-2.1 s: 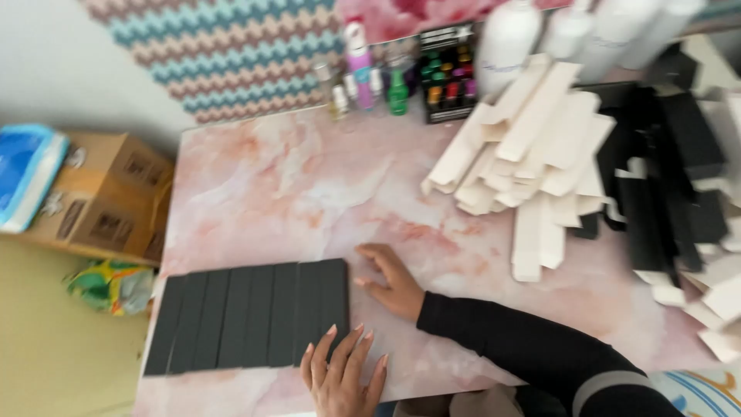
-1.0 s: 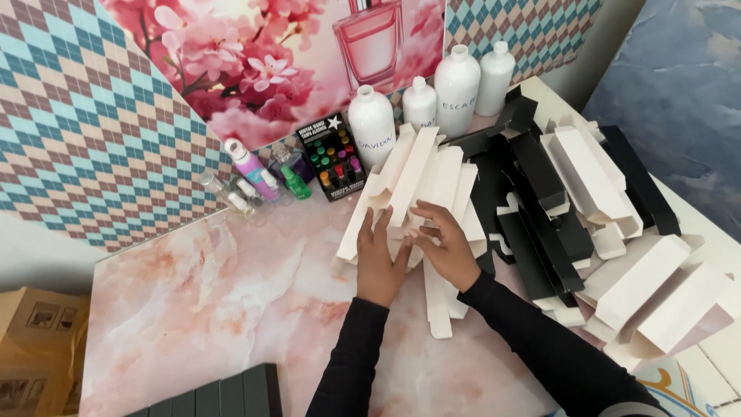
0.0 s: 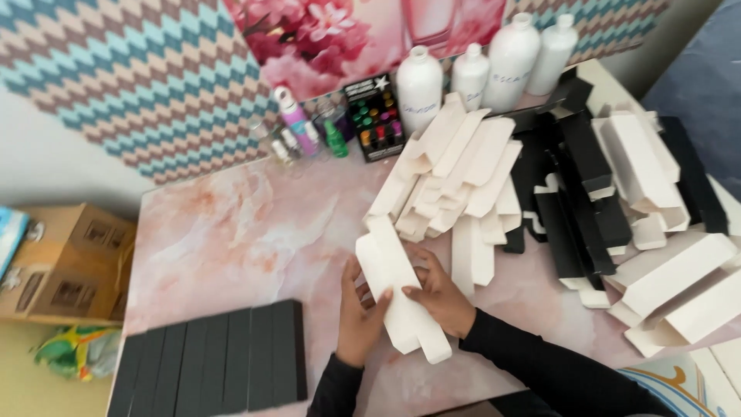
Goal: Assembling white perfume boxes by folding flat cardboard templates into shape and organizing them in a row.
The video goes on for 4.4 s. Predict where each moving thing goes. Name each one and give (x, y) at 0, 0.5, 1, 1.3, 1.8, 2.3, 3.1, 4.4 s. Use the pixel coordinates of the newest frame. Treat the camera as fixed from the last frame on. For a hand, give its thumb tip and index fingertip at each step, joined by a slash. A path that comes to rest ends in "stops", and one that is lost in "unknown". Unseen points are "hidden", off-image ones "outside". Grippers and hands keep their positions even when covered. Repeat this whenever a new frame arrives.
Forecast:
white cardboard perfume box: (396, 287) (395, 311) (402, 310) (401, 309) (398, 309) (401, 311) (399, 308) (390, 300)
left hand: (389, 291)/(354, 258) (381, 286)/(367, 264) (392, 293)/(383, 265) (391, 291)/(382, 264) (388, 292)/(379, 263) (371, 285)/(366, 258) (367, 290)/(363, 257) (367, 279)/(359, 260)
right hand: (403, 286)/(408, 247) (392, 312)/(398, 294) (396, 256)/(403, 259) (403, 270)/(409, 272) (427, 354)/(443, 361) (380, 274)/(384, 269) (399, 329)/(386, 320) (388, 353)/(379, 350)

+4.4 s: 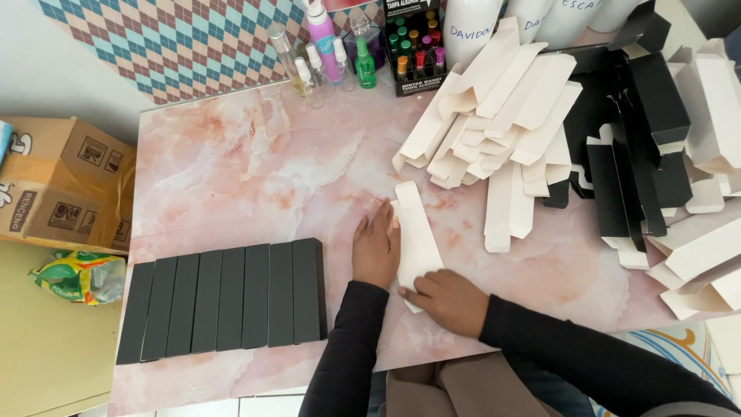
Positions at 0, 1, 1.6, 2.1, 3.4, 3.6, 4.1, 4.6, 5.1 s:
left hand: (397, 223)/(388, 202) (397, 229)/(370, 191) (411, 232)/(403, 206) (401, 231)/(398, 204) (420, 234)/(408, 207) (420, 233)/(408, 207) (419, 233)/(407, 207) (416, 231)/(399, 204) (416, 232)/(390, 198)
right hand: (416, 299)/(406, 295) (398, 273)/(389, 250) (413, 210)/(414, 205) (418, 255)/(425, 257) (430, 204)/(433, 205) (431, 210)/(434, 210) (451, 281)/(456, 282) (449, 283)/(451, 275) (419, 216)/(410, 201)

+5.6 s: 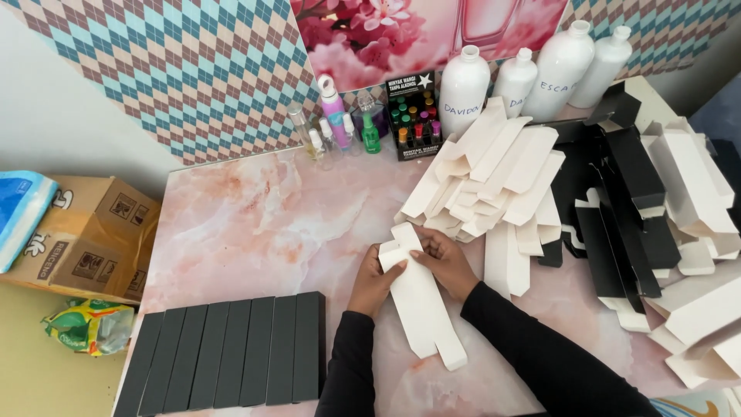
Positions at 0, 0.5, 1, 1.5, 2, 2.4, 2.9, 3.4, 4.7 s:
white cardboard perfume box: (419, 298) (410, 306) (412, 307) (414, 311) (420, 312) (421, 315) (392, 222) (413, 276) (425, 306)
left hand: (405, 262)/(397, 249) (403, 265)/(379, 232) (399, 265)/(379, 234) (404, 265)/(400, 256) (398, 264)/(397, 257) (391, 261)/(396, 251) (405, 270)/(395, 245) (417, 272)/(414, 267) (403, 265)/(399, 252)
right hand: (412, 253)/(416, 229) (407, 268)/(407, 252) (411, 265)/(413, 248) (411, 260)/(411, 253) (412, 261)/(409, 253) (415, 257)/(415, 258) (430, 239)/(433, 239) (427, 243)/(416, 232) (420, 260)/(417, 246)

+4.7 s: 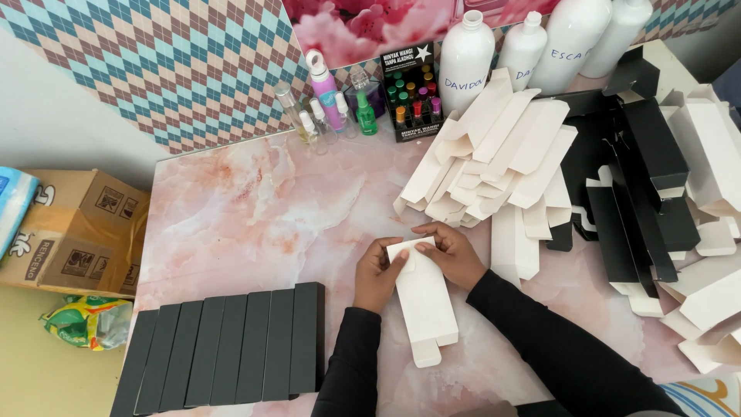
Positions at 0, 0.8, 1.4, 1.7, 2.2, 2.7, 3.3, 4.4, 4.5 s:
white cardboard perfume box: (425, 295) (426, 305) (423, 301) (417, 285) (413, 273) (415, 264) (420, 286) (425, 294) (424, 294)
left hand: (402, 254)/(397, 239) (391, 246)/(400, 242) (411, 260)/(402, 245) (397, 248)/(381, 230) (422, 295)/(379, 234) (431, 291)/(374, 247) (429, 303)/(408, 268) (437, 310)/(422, 298) (435, 308)/(421, 298)
right hand: (420, 247)/(416, 233) (412, 247)/(412, 250) (416, 241)/(415, 243) (431, 229)/(418, 226) (427, 286)/(437, 250) (422, 282)/(438, 244) (421, 299)/(418, 271) (444, 300)/(432, 300) (443, 300)/(431, 299)

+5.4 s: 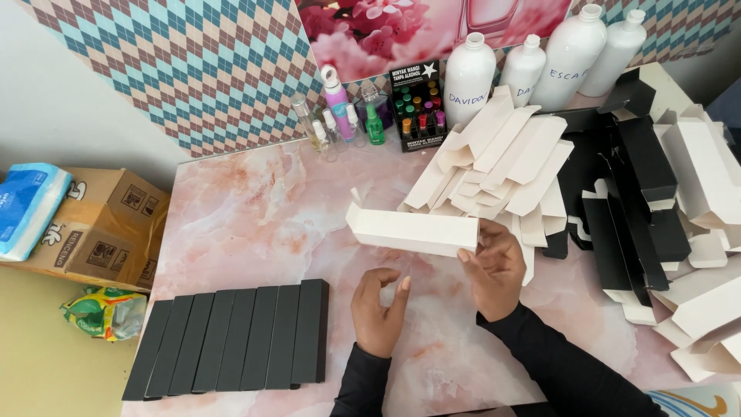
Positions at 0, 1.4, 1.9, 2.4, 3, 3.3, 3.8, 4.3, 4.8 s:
white cardboard perfume box: (413, 231) (419, 285) (421, 291) (418, 287) (409, 306) (413, 291) (394, 267) (402, 292) (412, 287)
left hand: (405, 283)/(399, 278) (422, 306)/(410, 283) (425, 309)/(406, 288) (419, 304)/(414, 294) (387, 270)/(384, 249) (396, 287)/(391, 257) (384, 303)/(361, 265) (426, 321)/(357, 278) (415, 310)/(404, 288)
right hand: (464, 252)/(482, 259) (424, 300)/(428, 277) (435, 297)/(426, 290) (426, 297)/(420, 295) (403, 287)/(404, 243) (412, 267)/(417, 239) (416, 266)/(441, 210) (401, 316)/(416, 279) (426, 308)/(419, 284)

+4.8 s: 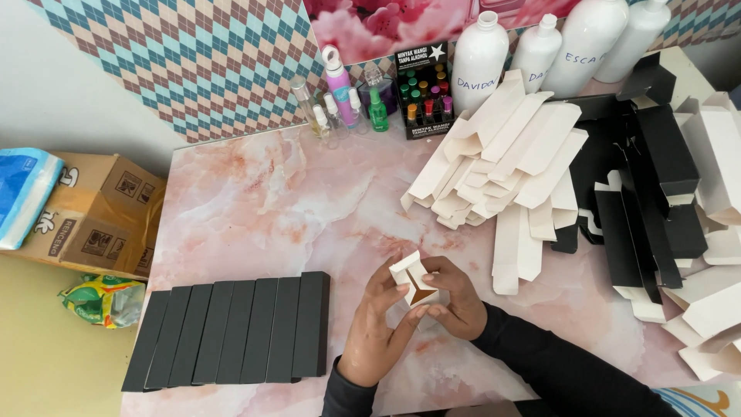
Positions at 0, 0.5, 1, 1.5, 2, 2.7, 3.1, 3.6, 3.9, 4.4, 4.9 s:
white cardboard perfume box: (417, 284) (426, 289) (426, 285) (423, 284) (419, 284) (420, 283) (417, 297) (418, 288) (418, 285) (386, 270) (225, 213)
left hand: (420, 307)/(409, 286) (426, 308)/(414, 280) (425, 305)/(418, 292) (419, 306)/(419, 297) (414, 304)/(414, 294) (417, 304)/(413, 293) (379, 280)/(373, 268) (414, 313)/(388, 260) (426, 342)/(416, 299) (363, 329)/(372, 305) (218, 256)/(214, 222)
right hand: (431, 305)/(424, 280) (445, 307)/(446, 292) (444, 295)/(439, 293) (436, 299)/(434, 295) (431, 296)/(429, 291) (429, 297)/(431, 286) (422, 291)/(418, 249) (411, 268)/(422, 239) (411, 262)/(422, 239) (411, 249)/(418, 230) (237, 214)/(245, 179)

